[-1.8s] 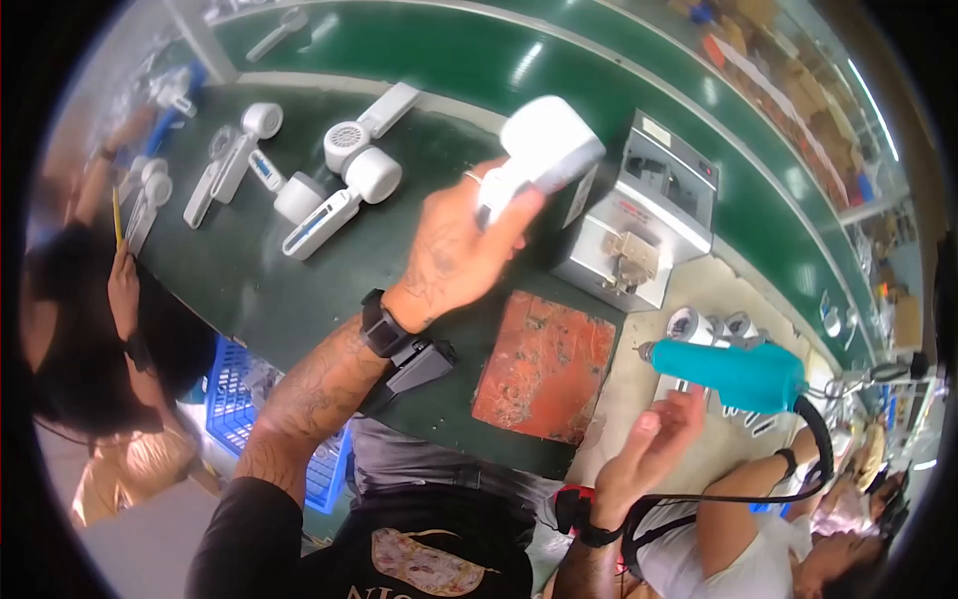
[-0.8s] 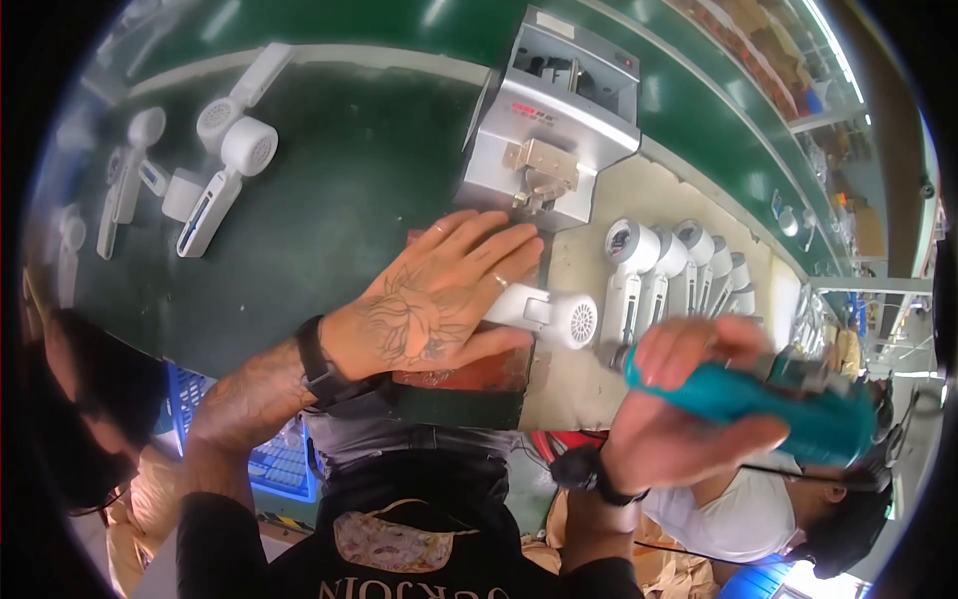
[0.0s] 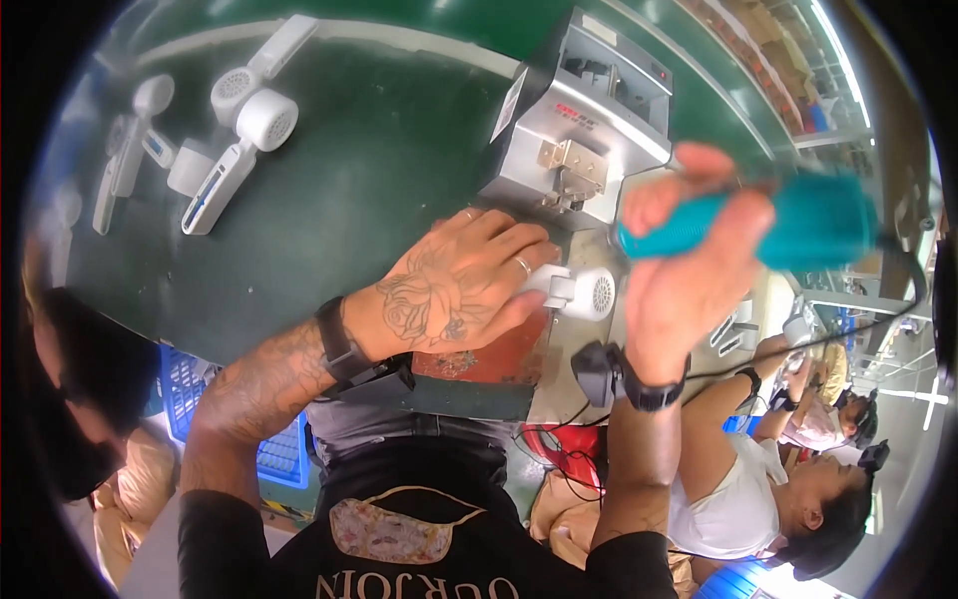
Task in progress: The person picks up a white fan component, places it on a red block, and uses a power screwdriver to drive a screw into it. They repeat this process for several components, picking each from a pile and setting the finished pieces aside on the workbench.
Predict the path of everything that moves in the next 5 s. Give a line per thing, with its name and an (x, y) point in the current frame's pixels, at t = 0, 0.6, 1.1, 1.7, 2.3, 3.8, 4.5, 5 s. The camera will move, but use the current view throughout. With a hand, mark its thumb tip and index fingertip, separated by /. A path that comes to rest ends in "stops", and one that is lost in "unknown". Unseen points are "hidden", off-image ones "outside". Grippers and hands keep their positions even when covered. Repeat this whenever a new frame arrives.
teal power screwdriver: (748, 225) (715, 306) (707, 307) (690, 289) (668, 462) (680, 435) (709, 168) (729, 281)
white handheld fan: (554, 288) (557, 287) (556, 286) (543, 308) (238, 186) (161, 143) stops
white handheld fan: (631, 244) (631, 244) (631, 244) (631, 244) (631, 244) (574, 309) (537, 299) (552, 300)
left hand: (526, 296)/(550, 252) (530, 291)/(555, 253) (526, 296)/(553, 252) (523, 307)/(553, 270) (251, 210)/(240, 180) (583, 347)/(584, 317) (532, 324)/(542, 278) (530, 317)/(551, 266)
right hand: (766, 193)/(674, 157) (723, 318)/(649, 245) (713, 309)/(643, 248) (667, 311)/(641, 277) (670, 515)/(640, 436) (682, 479)/(659, 390) (699, 123)/(651, 118) (730, 269)/(668, 218)

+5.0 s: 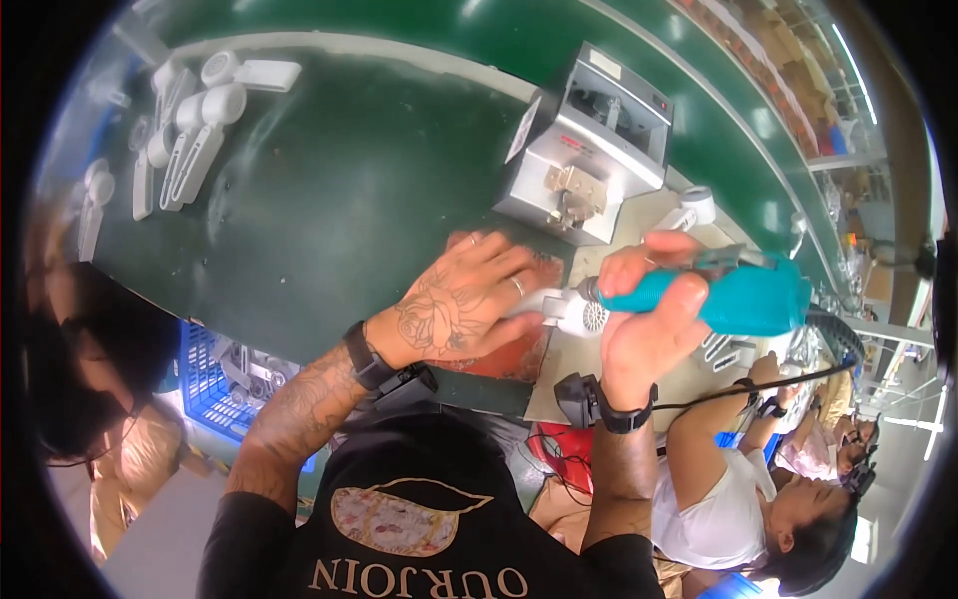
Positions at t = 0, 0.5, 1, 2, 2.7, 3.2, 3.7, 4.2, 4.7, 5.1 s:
teal power screwdriver: (707, 295) (683, 296) (669, 281) (692, 340) (660, 328) (687, 473) (672, 471) (677, 439) (701, 402) (680, 361)
white handheld fan: (551, 307) (545, 305) (546, 304) (547, 300) (542, 301) (472, 261) (226, 147) stops
white handheld fan: (665, 311) (665, 311) (665, 311) (665, 311) (665, 311) (665, 311) (665, 311) (643, 320) (551, 329) (533, 338)
left hand: (528, 321)/(549, 276) (525, 321)/(550, 279) (531, 321)/(550, 276) (521, 312)/(549, 276) (525, 311)/(552, 272) (454, 293)/(446, 261) (612, 310)/(603, 289) (629, 329)/(621, 304) (525, 337)/(541, 312) (533, 348)/(542, 316)
right hand: (693, 283)/(648, 238) (661, 282)/(628, 246) (643, 265)/(610, 260) (669, 337)/(637, 284) (622, 323)/(604, 299) (693, 505)/(664, 427) (649, 494)/(637, 424) (657, 436)/(645, 394) (695, 416)/(657, 327) (676, 377)/(627, 290)

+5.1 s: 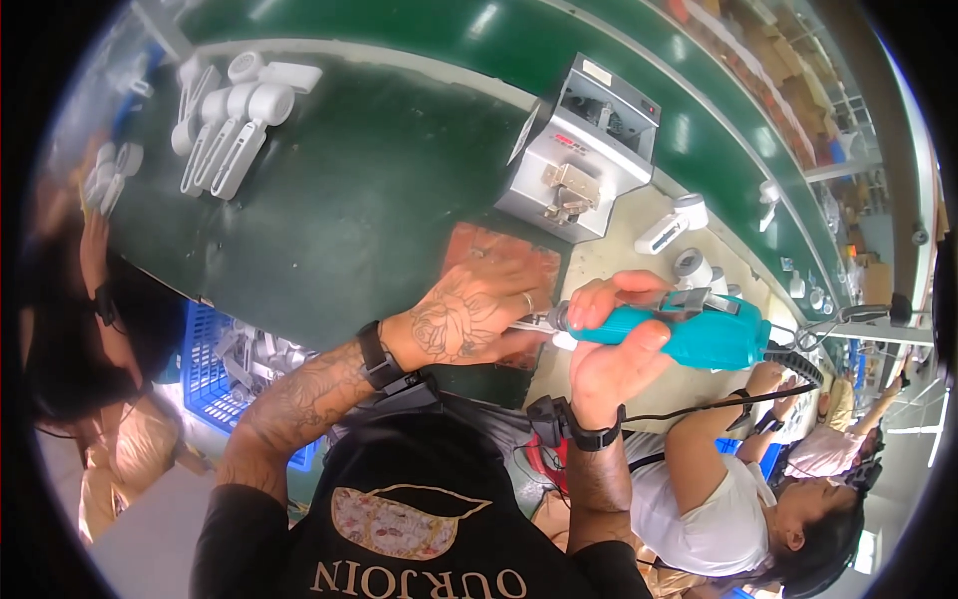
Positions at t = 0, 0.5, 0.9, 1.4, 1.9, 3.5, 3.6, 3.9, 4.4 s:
teal power screwdriver: (674, 332) (673, 338) (673, 337) (697, 204) (670, 205) (688, 280) (684, 292) (672, 313) (655, 304)
white handheld fan: (533, 323) (533, 324) (537, 320) (542, 310) (543, 297) stops
left hand: (533, 337)/(542, 306) (529, 340)/(522, 313) (532, 334)/(537, 300) (538, 326)/(543, 289) (530, 315)/(543, 271) (524, 308)/(549, 262) (524, 308)/(550, 262) (523, 309)/(553, 262) (525, 308)/(547, 267)
right hand: (669, 342)/(621, 272) (646, 340)/(618, 270) (650, 343)/(619, 271) (679, 177)/(649, 154) (639, 179)/(611, 177) (652, 246)/(622, 231) (656, 265)/(624, 244) (643, 298)/(617, 269) (625, 292)/(601, 285)

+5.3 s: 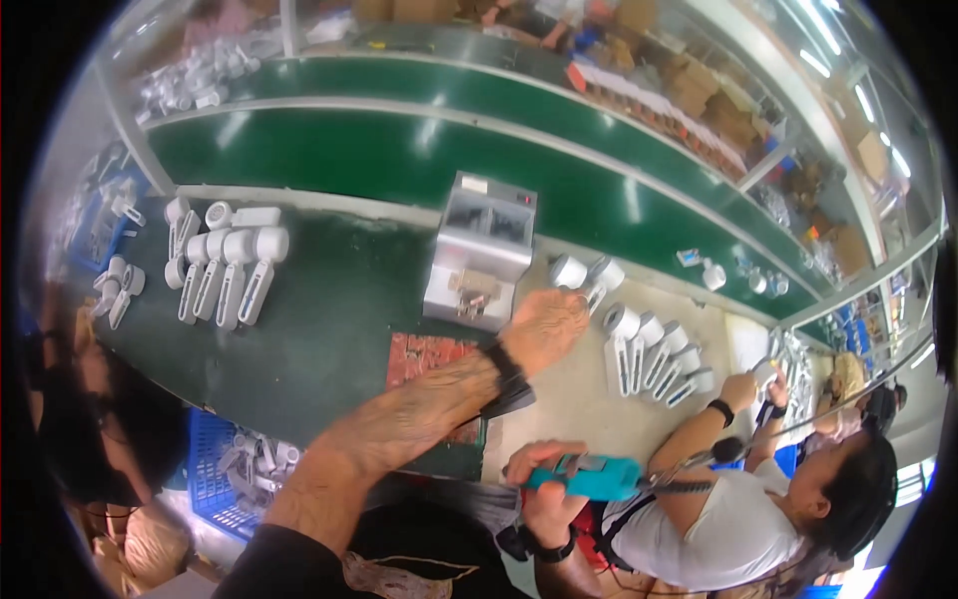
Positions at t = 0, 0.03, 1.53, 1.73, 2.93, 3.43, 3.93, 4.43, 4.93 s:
teal power screwdriver: (587, 478) (583, 481) (537, 365) (534, 357) (537, 363) (539, 245) (551, 324) (540, 333) (551, 285)
white handheld fan: (561, 288) (560, 282) (430, 393) (428, 390) (438, 387) (445, 382) (455, 377) stops
left hand: (579, 325)/(571, 318) (581, 316)/(573, 310) (461, 410)/(464, 381) (467, 407)/(462, 378) (467, 404)/(465, 380) (468, 397)/(473, 364) (468, 398)/(475, 361) (465, 398)/(473, 357) (463, 394)/(468, 353)
right hand: (548, 494)/(539, 451) (541, 497)/(534, 453) (521, 371)/(498, 331) (520, 357)/(497, 326) (515, 368)/(495, 327) (512, 231)/(501, 232) (519, 321)/(510, 305) (507, 329)/(502, 325) (521, 268)/(510, 268)

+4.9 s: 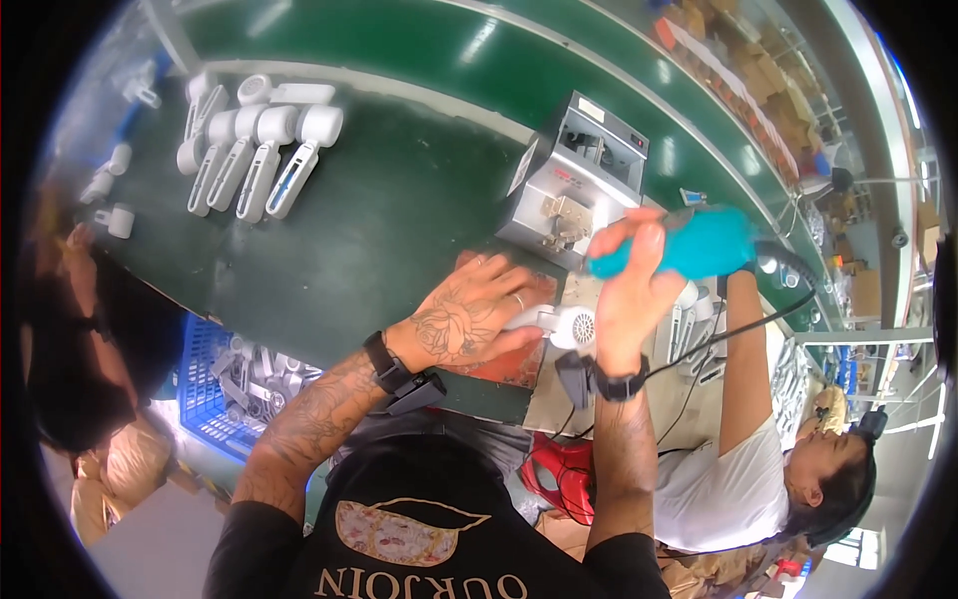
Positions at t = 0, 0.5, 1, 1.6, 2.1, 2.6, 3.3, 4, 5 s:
teal power screwdriver: (674, 249) (655, 238) (656, 319) (640, 327) (666, 442) (656, 461) (673, 415) (647, 200) (647, 280)
white handheld fan: (548, 320) (541, 318) (544, 319) (532, 319) (351, 192) (329, 163) stops
white handheld fan: (637, 247) (637, 247) (637, 247) (637, 247) (637, 247) (635, 239) (579, 335) (534, 318) (540, 318)
left hand: (530, 335)/(545, 290) (521, 330)/(542, 291) (524, 332)/(547, 291) (526, 330)/(541, 297) (335, 223)/(335, 196) (653, 267)/(637, 236) (559, 346)/(565, 328) (533, 339)/(551, 294) (533, 335)/(548, 292)
right hand: (652, 222)/(628, 216) (627, 215)/(605, 211) (635, 309)/(613, 278) (601, 319)/(593, 305) (658, 455)/(637, 399) (623, 470)/(617, 420) (664, 429)/(640, 372) (619, 179)/(603, 178) (615, 269)/(595, 267)

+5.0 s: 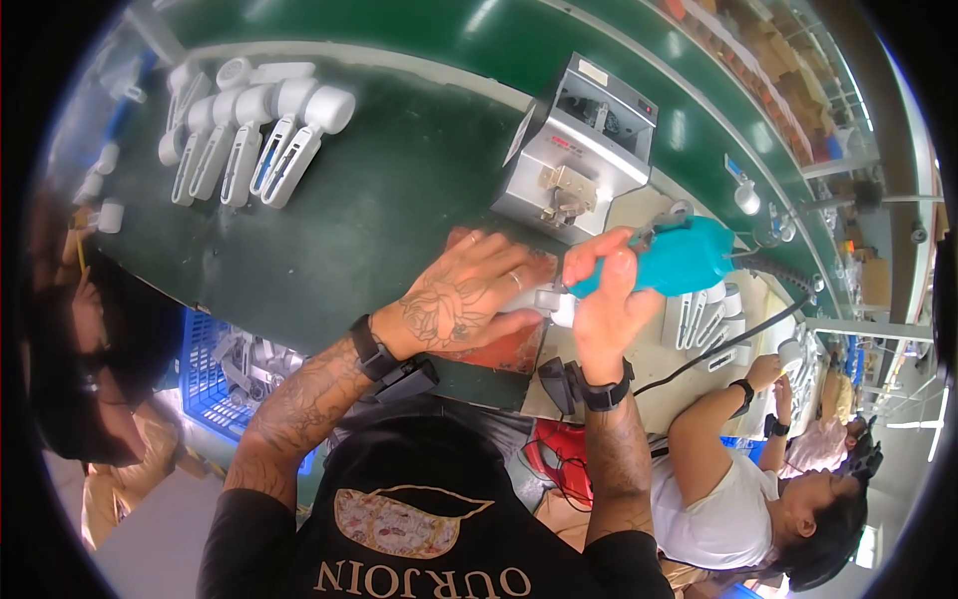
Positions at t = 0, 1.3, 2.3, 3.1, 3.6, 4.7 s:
teal power screwdriver: (656, 264) (674, 312) (687, 418) (639, 416) (651, 427) (670, 423)
white handheld fan: (536, 301) (543, 300) (551, 334) (360, 184) (364, 165) (381, 178)
white handheld fan: (671, 219) (671, 219) (671, 219) (671, 219) (671, 219) (666, 286)
left hand: (530, 318)/(547, 271) (525, 311)/(547, 271) (523, 333)/(538, 314) (359, 208)/(333, 200) (353, 191)/(331, 186) (647, 297)/(653, 275)
right hand: (619, 250)/(597, 246) (652, 301)/(620, 267) (682, 426)/(646, 370) (618, 435)/(593, 381) (631, 443)/(611, 390) (649, 429)/(638, 374)

